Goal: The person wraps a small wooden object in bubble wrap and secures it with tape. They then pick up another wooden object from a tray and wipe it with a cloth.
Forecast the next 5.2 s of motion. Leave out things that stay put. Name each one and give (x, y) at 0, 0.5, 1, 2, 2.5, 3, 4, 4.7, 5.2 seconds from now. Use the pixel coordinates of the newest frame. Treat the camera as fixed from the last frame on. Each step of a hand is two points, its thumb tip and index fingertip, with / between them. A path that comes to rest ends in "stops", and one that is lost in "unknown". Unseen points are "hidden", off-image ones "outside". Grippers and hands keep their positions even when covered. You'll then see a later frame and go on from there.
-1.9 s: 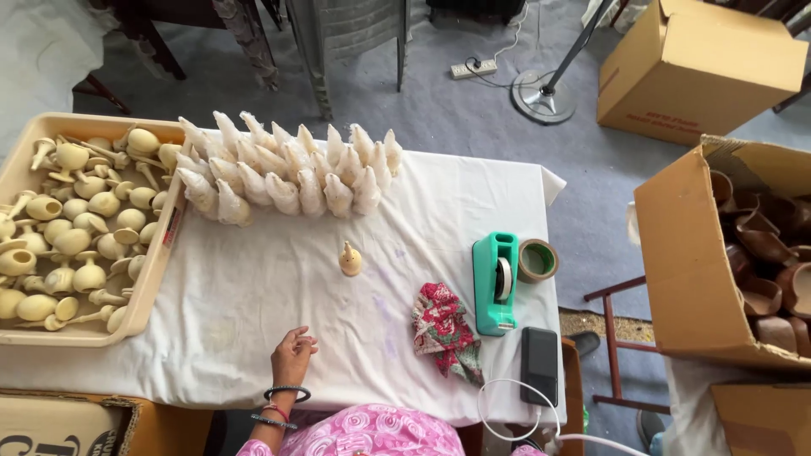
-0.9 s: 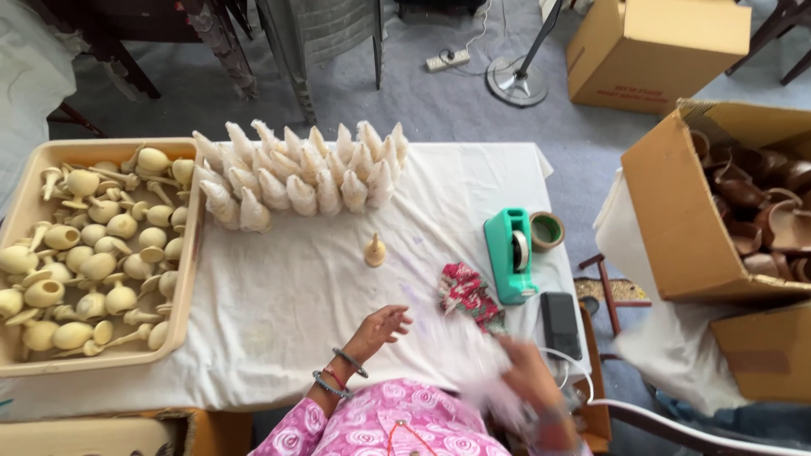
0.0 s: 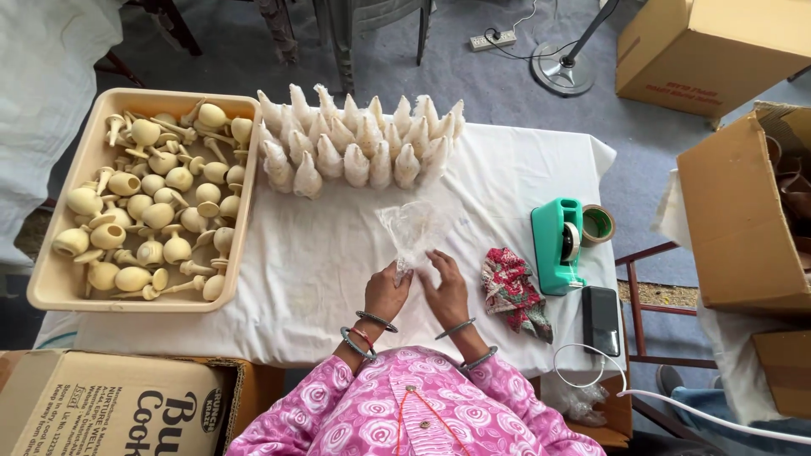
small wooden ornament with pointed tip: (413, 225) (413, 225) (413, 225) (413, 225) (493, 207) (423, 255) (412, 243) stops
clear bubble wrap sheet: (412, 234) (417, 283) (415, 278) (394, 274) (399, 264) (413, 233) (403, 228) stops
left hand: (411, 271)/(403, 271) (372, 282)/(377, 289) (380, 287)/(378, 294) (407, 291)/(413, 261) (414, 301)/(401, 248) (407, 272)/(397, 241) (408, 278)/(398, 235) (411, 267)/(420, 242) (407, 255)/(407, 239)
right hand: (418, 274)/(431, 250) (473, 262)/(471, 264) (401, 306)/(394, 296) (432, 244)/(442, 225) (475, 209)/(494, 202) (420, 257)/(420, 254) (430, 249)/(439, 231) (452, 277)/(451, 273) (425, 260)/(420, 248)

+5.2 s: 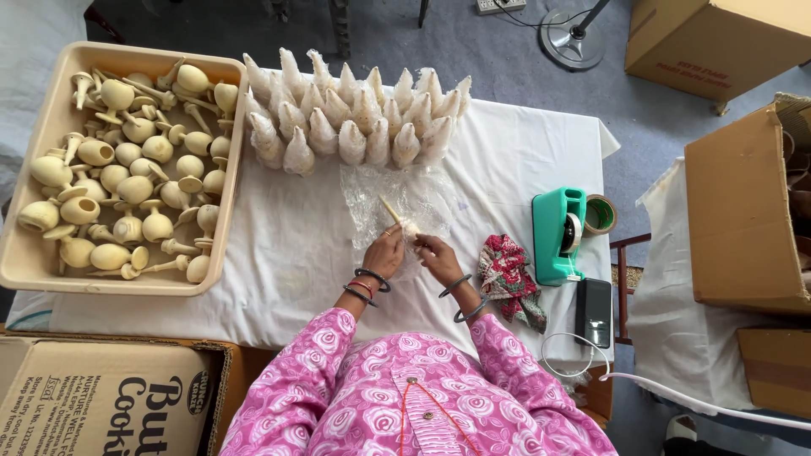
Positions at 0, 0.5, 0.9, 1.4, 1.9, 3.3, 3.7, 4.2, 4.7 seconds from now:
clear bubble wrap sheet: (397, 218) (388, 219) (386, 220) (383, 220) (378, 225) (375, 228) (373, 226) (374, 227) (373, 217)
left hand: (401, 243)/(402, 226) (406, 255)/(413, 239) (404, 257)/(414, 239) (403, 254)/(414, 239) (390, 240)/(393, 228) (392, 263)/(407, 236) (397, 268)/(402, 245) (397, 286)/(413, 267) (410, 240)/(408, 237)
right hand: (419, 249)/(415, 235) (449, 242)/(450, 231) (429, 236)/(433, 226) (420, 240)/(422, 231) (421, 253)/(412, 233) (417, 243)/(420, 223) (417, 248)/(401, 232) (415, 247)/(402, 231) (418, 244)/(409, 226)

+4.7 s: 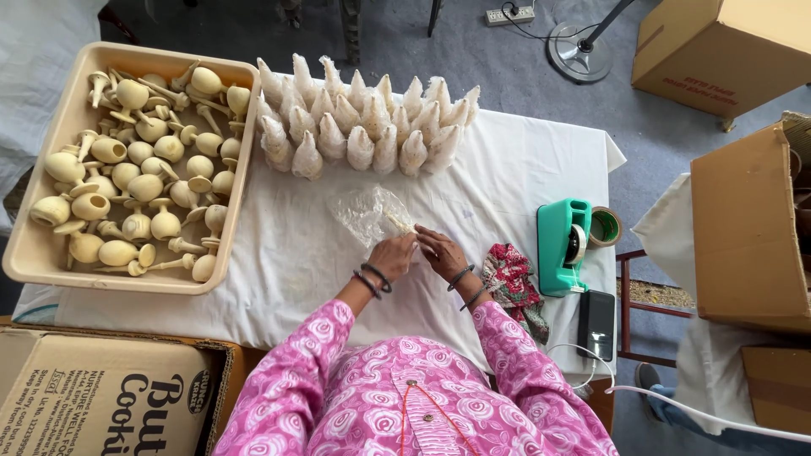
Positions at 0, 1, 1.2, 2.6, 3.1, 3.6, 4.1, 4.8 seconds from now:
clear bubble wrap sheet: (378, 222) (383, 227) (377, 221) (394, 238) (391, 252) (380, 245) stops
left hand: (414, 245)/(411, 243) (408, 218)/(398, 213) (414, 249)/(409, 223) (391, 235)/(399, 237) (365, 249)/(370, 244) (407, 251)/(409, 244) stops
right hand: (421, 250)/(413, 231) (418, 238)/(423, 233) (421, 237)/(424, 233) (413, 241)/(419, 221) (415, 250)/(414, 240) (419, 252)/(421, 245) (416, 269)/(413, 261) (418, 263)/(420, 235)

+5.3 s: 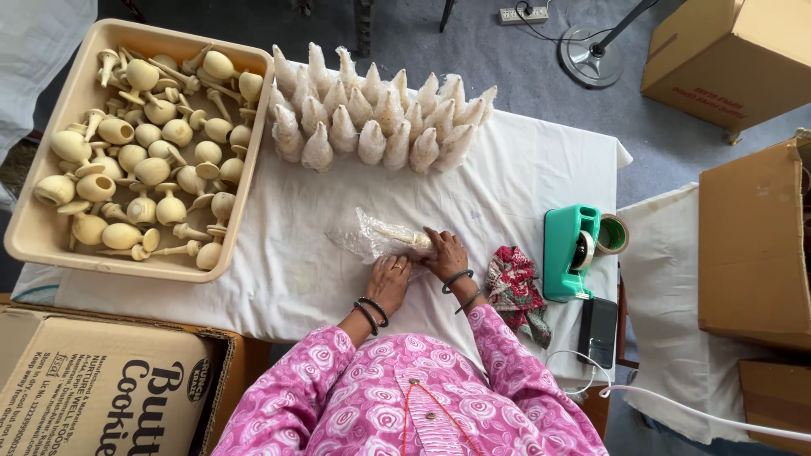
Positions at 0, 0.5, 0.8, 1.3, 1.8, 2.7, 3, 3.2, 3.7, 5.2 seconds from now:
small wooden ornament with pointed tip: (417, 241) (412, 242) (417, 241) (411, 235) (412, 234) (413, 235) (419, 238) (417, 240) (430, 227) (433, 222)
clear bubble wrap sheet: (384, 241) (389, 244) (401, 251) (391, 241) (393, 242) (402, 243) (404, 243) (405, 241) (426, 222) (445, 216)
left hand: (407, 278)/(411, 262) (397, 242)/(400, 226) (385, 235)/(389, 232) (396, 260)/(395, 248) (374, 233)/(360, 217) (393, 237)/(376, 232) (398, 234)/(380, 222) (397, 233)/(383, 223) (414, 222)/(413, 220) (454, 239)/(445, 223)
right hand: (421, 262)/(426, 228) (417, 260)/(426, 232) (417, 256)/(428, 231) (423, 253)/(405, 231) (422, 254)/(404, 238) (418, 255)/(406, 240) (419, 251)/(428, 218) (414, 255)/(423, 226) (424, 249)/(436, 224) (463, 256)/(459, 239)

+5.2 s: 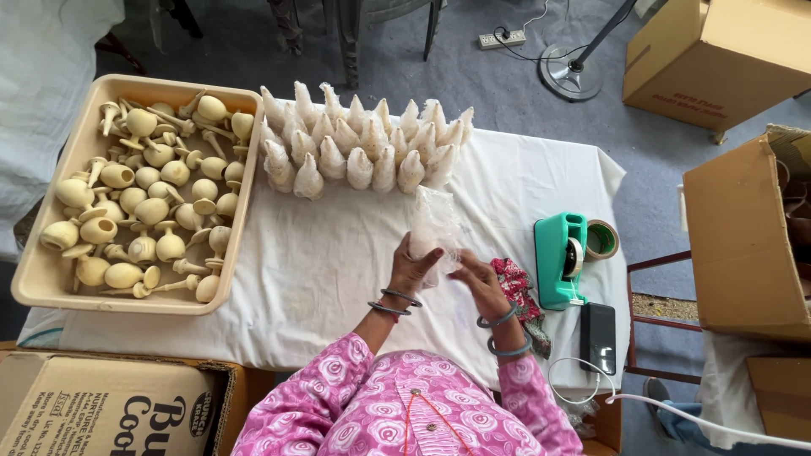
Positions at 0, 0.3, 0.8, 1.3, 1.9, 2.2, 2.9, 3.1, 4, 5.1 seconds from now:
small wooden ornament with pointed tip: (422, 237) (433, 244) (439, 260) (448, 266) (440, 255) (433, 259) (437, 277) (438, 281) (436, 249) (454, 302)
clear bubble wrap sheet: (433, 231) (440, 236) (442, 259) (451, 263) (447, 251) (444, 257) (439, 273) (439, 278) (451, 241) (454, 299)
left hand: (442, 252)/(434, 237) (452, 257)/(433, 244) (445, 284)/(449, 264) (445, 270)/(458, 265) (446, 274)/(441, 262) (437, 282)/(431, 262) (428, 275)/(448, 280) (428, 277)/(450, 284) (444, 263)/(433, 254) (424, 275)/(469, 308)
right hand: (454, 268)/(450, 252) (439, 234)/(482, 195) (445, 236)/(462, 209) (459, 236)/(464, 250) (483, 225)/(477, 213) (469, 243)/(471, 245) (455, 260)/(460, 247) (446, 263)/(463, 250) (482, 248)/(497, 237) (471, 272)/(466, 282)

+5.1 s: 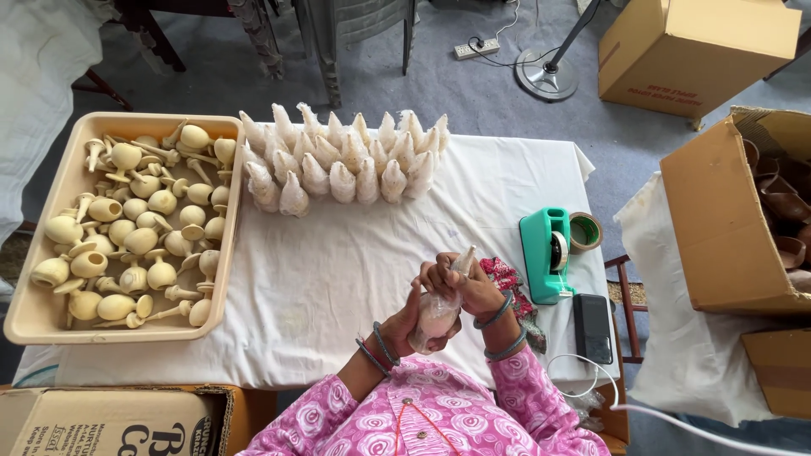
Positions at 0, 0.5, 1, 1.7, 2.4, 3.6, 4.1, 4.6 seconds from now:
small wooden ornament with pointed tip: (441, 304) (424, 258) (427, 261) (429, 285) (426, 278) (420, 278) (432, 294) (439, 297)
clear bubble wrap sheet: (441, 301) (426, 255) (429, 257) (430, 279) (427, 273) (421, 273) (433, 289) (440, 294)
left hand: (410, 280)/(457, 309) (436, 271)/(420, 258) (445, 277)/(412, 254) (409, 264)/(442, 278) (421, 264)/(440, 268) (417, 264)/(430, 273) (430, 282)/(440, 290) (435, 283)/(453, 289)
right hand: (454, 273)/(451, 283) (465, 249)/(455, 247) (443, 256)/(448, 254) (434, 271)/(418, 253) (437, 266)/(425, 262) (454, 261)/(449, 243) (446, 272)/(443, 258) (452, 277)/(430, 266)

